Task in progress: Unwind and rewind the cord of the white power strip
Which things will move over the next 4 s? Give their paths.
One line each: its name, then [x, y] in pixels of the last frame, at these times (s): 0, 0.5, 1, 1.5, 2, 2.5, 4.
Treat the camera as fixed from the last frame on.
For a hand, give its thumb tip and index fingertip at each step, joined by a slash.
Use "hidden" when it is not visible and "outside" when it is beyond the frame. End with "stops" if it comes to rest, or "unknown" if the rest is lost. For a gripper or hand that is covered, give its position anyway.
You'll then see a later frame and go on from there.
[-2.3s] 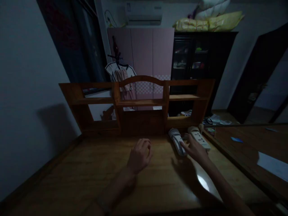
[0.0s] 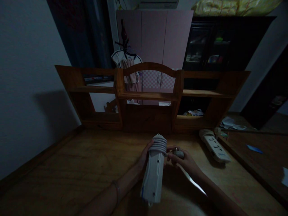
white power strip with cord: [154, 170] [158, 177] [149, 150] [154, 165] [149, 156] [150, 158] [146, 151]
left hand: [152, 141]/[164, 155] [169, 173]/[172, 155] [151, 139]/[156, 141] [162, 159]/[154, 132] unknown
right hand: [170, 154]/[167, 151] [179, 144]/[179, 149] [198, 135]/[194, 139] [187, 150]/[178, 140] [200, 143]/[194, 133] [185, 149]/[177, 142] [186, 144]/[183, 141]

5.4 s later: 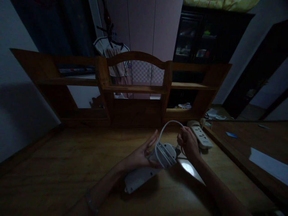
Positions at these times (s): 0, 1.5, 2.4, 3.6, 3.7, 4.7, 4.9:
white power strip with cord: [149, 169] [142, 158] [136, 145] [148, 173] [149, 172] [135, 144] [134, 143]
left hand: [159, 168]/[155, 135] [149, 148]/[151, 133] unknown
right hand: [184, 129]/[182, 132] [165, 145]/[162, 144] [170, 141]/[168, 139] [169, 143]/[167, 140] [169, 142]/[167, 139] [179, 132]/[178, 130] [175, 133]/[176, 131]

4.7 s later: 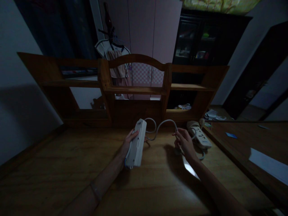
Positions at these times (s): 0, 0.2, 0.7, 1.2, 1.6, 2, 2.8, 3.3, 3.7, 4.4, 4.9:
white power strip with cord: [136, 144] [135, 143] [137, 146] [142, 158] [143, 163] [143, 156] [139, 150] [139, 150] [140, 150] [140, 153] [141, 153]
left hand: [140, 132]/[141, 129] [138, 131]/[140, 128] [140, 133]/[146, 133] unknown
right hand: [178, 131]/[177, 130] [174, 133]/[176, 131] [172, 136]/[174, 130] [170, 135]/[168, 136] [171, 134]/[172, 146] [176, 134]/[174, 133] [167, 143]/[166, 138] [168, 144]/[166, 139] [168, 144]/[167, 139] [183, 141]/[180, 138] [178, 145]/[180, 144]

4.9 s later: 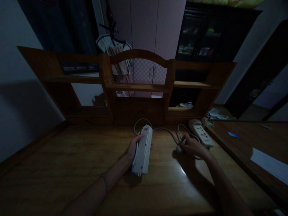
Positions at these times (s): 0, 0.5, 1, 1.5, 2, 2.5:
white power strip with cord: [143, 151] [143, 151] [143, 152] [143, 153] [144, 157] [145, 157]
left hand: [143, 135]/[151, 141] [144, 136]/[151, 140] [146, 136]/[152, 136] [146, 137]/[152, 140] [147, 138]/[153, 143] [146, 139]/[153, 147]
right hand: [180, 144]/[182, 142] [179, 146]/[178, 142] [177, 146]/[175, 143] [175, 138]/[174, 135] [168, 145]/[164, 139] [161, 149]/[159, 142]

